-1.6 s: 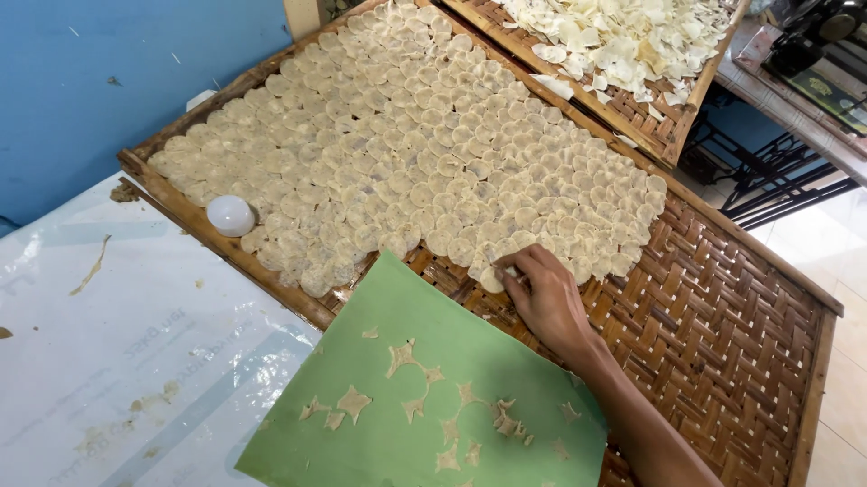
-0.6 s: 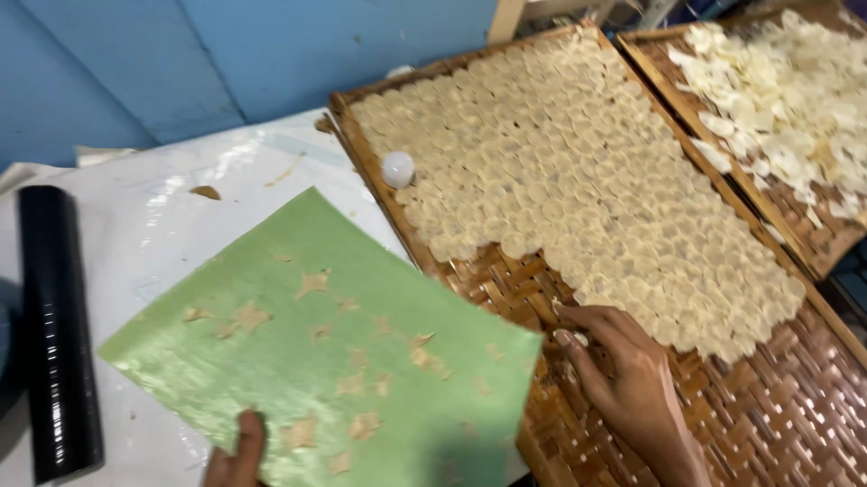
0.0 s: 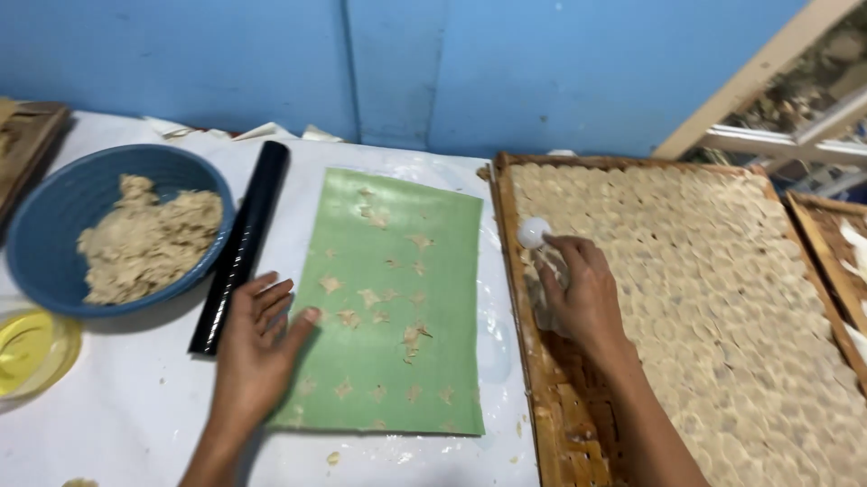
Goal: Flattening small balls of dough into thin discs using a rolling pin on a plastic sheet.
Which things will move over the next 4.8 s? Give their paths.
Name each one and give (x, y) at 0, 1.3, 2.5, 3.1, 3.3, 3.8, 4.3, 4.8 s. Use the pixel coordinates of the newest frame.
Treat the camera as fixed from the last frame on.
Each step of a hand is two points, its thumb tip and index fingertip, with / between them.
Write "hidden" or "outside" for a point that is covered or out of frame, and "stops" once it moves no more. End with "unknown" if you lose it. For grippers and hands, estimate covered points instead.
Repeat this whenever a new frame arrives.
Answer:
white round dough cutter: (534, 233) (437, 397) (416, 368) (433, 382) (400, 369) (376, 422) (315, 371) (419, 398)
dough scraps: (382, 300) (382, 300) (382, 300) (382, 300) (387, 311) (408, 319) stops
left hand: (306, 312)/(271, 278) (293, 423)/(293, 400) (281, 428)/(283, 403) (279, 426)/(276, 404) (276, 427)/(274, 404) (272, 419)/(273, 398) (271, 424)/(279, 411) (284, 401)/(280, 395)
right hand: (543, 270)/(549, 240) (421, 413)/(446, 380) (406, 382)/(407, 342) (417, 396)/(433, 353) (391, 387)/(406, 353) (366, 444)/(389, 399) (309, 387)/(327, 352) (411, 412)/(422, 372)

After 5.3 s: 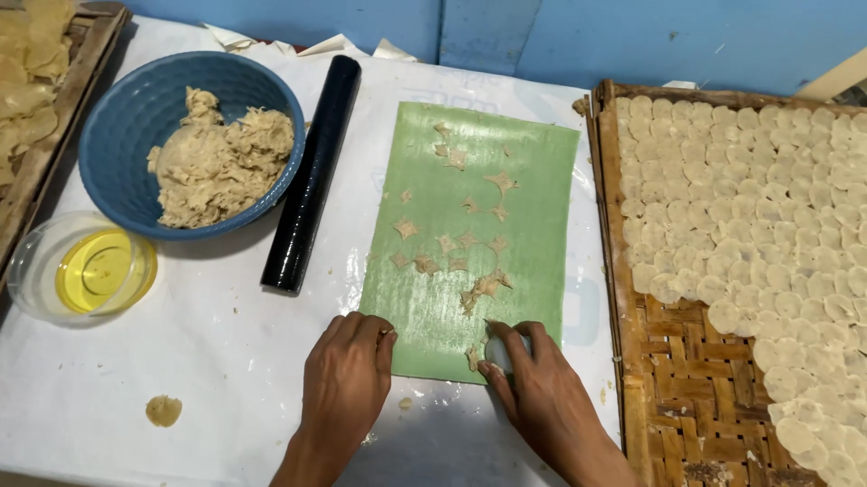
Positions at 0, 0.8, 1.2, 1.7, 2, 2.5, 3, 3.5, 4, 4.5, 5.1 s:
white round dough cutter: (503, 352) (504, 349) (505, 335) (517, 326) (524, 320) (524, 320) (524, 320) hidden hidden hidden hidden
left hand: (390, 336)/(387, 335) (433, 342)/(433, 323) (446, 336)/(444, 325) (422, 325)/(451, 319) (417, 329)/(456, 333) (422, 333)/(458, 333) (400, 321)/(453, 326) (442, 345)/(444, 340) (434, 335)/(436, 325) stops
right hand: (487, 365)/(494, 321) (484, 360)/(498, 314) (491, 347)/(498, 306) (460, 349)/(471, 303) (460, 347)/(462, 325) (462, 338)/(466, 322) (477, 326)/(465, 307) (471, 329)/(477, 319) (477, 327)/(475, 314) (480, 330)/(481, 322) (481, 329)/(484, 319)

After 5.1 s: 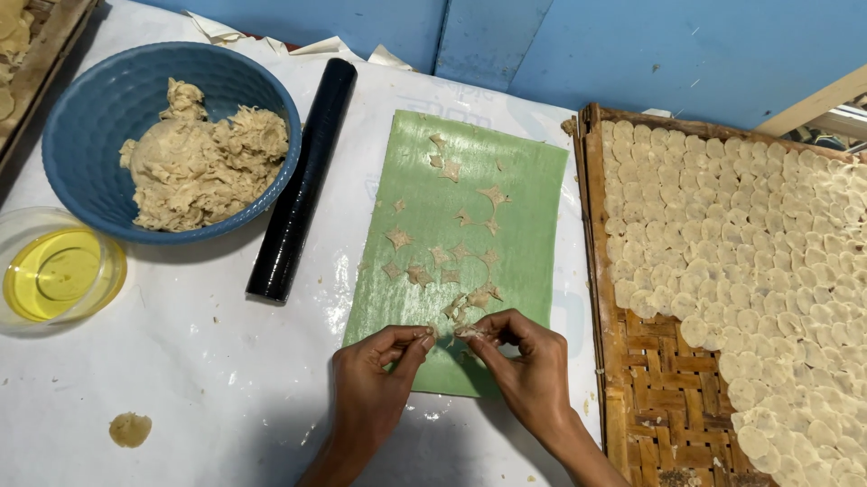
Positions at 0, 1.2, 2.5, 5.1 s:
white round dough cutter: hidden hidden (474, 355) (380, 152)
left hand: (428, 340)/(428, 330) (429, 344)/(422, 340) (350, 354)/(335, 335) unknown
right hand: (475, 339)/(477, 328) (494, 326)/(487, 309) (463, 365)/(485, 331) (374, 165)/(402, 150)

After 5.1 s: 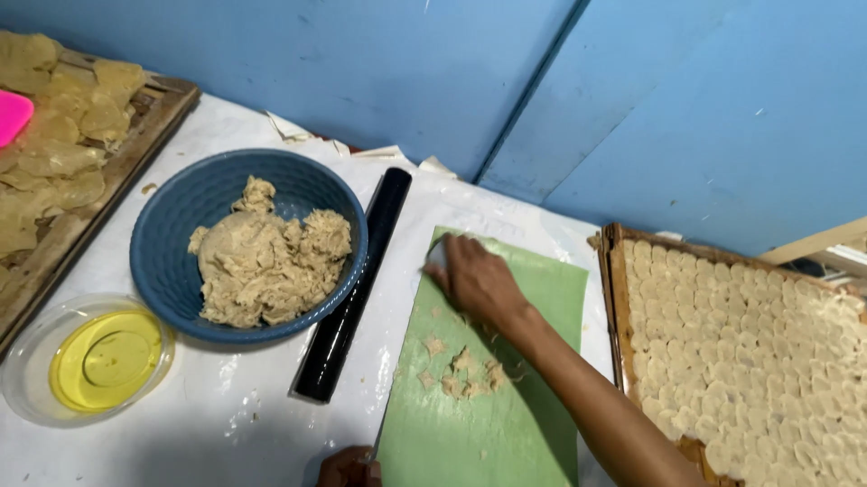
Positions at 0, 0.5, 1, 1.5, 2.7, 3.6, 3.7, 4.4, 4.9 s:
white round dough cutter: (439, 256) (518, 288) (447, 303) (533, 340) (570, 336) stops
dough scraps: (465, 371) (480, 374) (467, 377) (491, 377) (499, 380) (506, 390) (502, 384) (506, 395) (508, 398)
right hand: (430, 265)/(452, 249) (501, 302)/(518, 279) (431, 325)/(448, 299) (523, 345)/(534, 327) (550, 373)/(540, 359) (513, 371)/(518, 347) (497, 388)/(507, 358) (535, 410)/(526, 385) (521, 444)/(521, 434)

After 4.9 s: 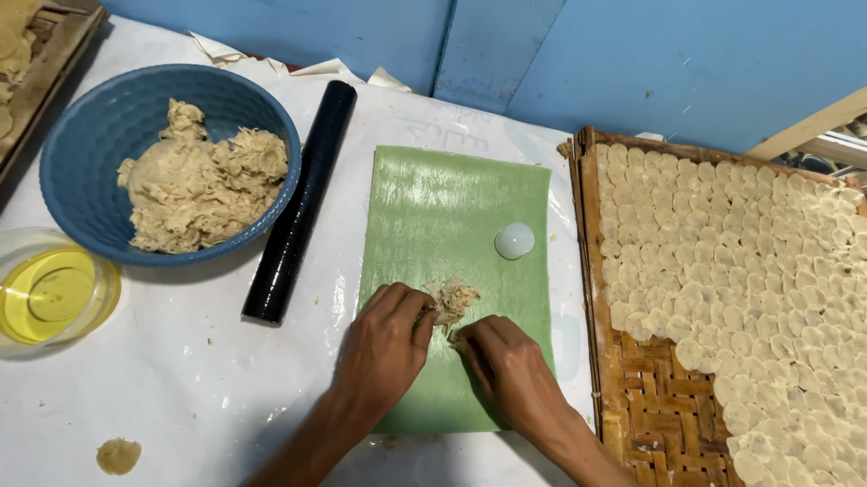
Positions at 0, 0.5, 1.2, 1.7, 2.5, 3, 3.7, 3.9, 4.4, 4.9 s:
white round dough cutter: (513, 241) (513, 241) (513, 241) (513, 241) (624, 231) (619, 241) stops
black rolling pin: (299, 202) (299, 202) (299, 202) (316, 201) (348, 190) (369, 172) (390, 186) (394, 189) (400, 190) (446, 236)
dough scraps: (451, 303) (445, 303) (442, 300) (448, 305) (468, 305) (452, 302) (435, 311) (429, 315) (432, 318) (447, 316)
left hand: (429, 314)/(426, 306) (426, 307)/(427, 302) (364, 293)/(342, 289) (326, 290)/(283, 255) (364, 303)/(333, 251) (362, 311)/(335, 260) (364, 314)/(336, 267) (366, 314)/(339, 267) (373, 308)/(339, 264) (386, 312)/(361, 261)
right hand: (466, 345)/(467, 337) (455, 316)/(456, 294) (461, 305)/(461, 296) (470, 308)/(477, 300) (604, 235)/(636, 214) (480, 290)/(473, 273) (469, 300)/(447, 281) (455, 291)/(440, 270) (454, 300)/(441, 283) (455, 299)/(456, 289)

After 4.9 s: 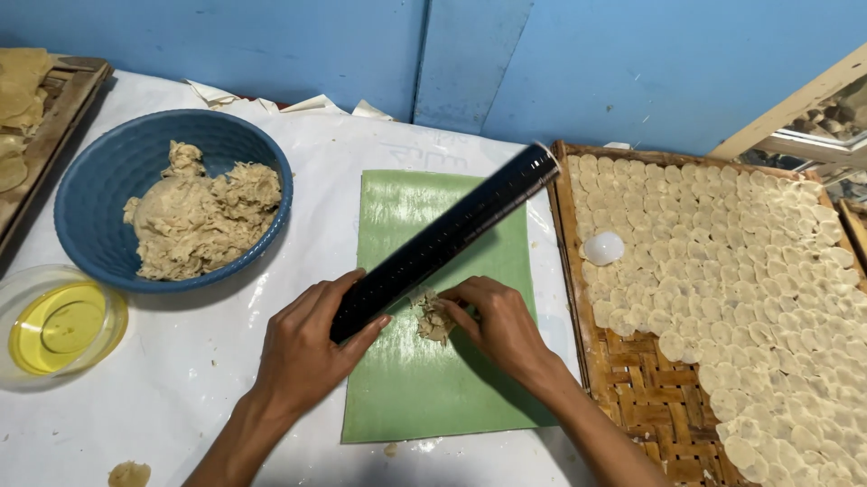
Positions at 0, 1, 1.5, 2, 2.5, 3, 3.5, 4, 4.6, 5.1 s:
black rolling pin: (436, 248) (455, 291) (437, 293) (440, 266) (441, 264) (440, 278) (438, 315) (439, 306) (437, 280) (436, 302)
dough scraps: (435, 317) (435, 316) (433, 264) stops
left hand: (381, 319)/(357, 273) (386, 337)/(381, 287) (395, 323)/(390, 267) (413, 240)/(388, 201) (416, 225)/(393, 188) (403, 299)/(401, 247) (401, 339)/(398, 290) (416, 315)/(392, 263) (409, 251)/(385, 205) (392, 317)/(397, 264)
right hand: (448, 306)/(448, 296) (472, 344)/(465, 321) (465, 298)/(461, 266) (464, 225)/(470, 190) (467, 215)/(476, 186) (471, 244)/(490, 206) (474, 312)/(488, 262) (475, 302)/(485, 255) (474, 239)/(488, 200) (478, 285)/(494, 238)

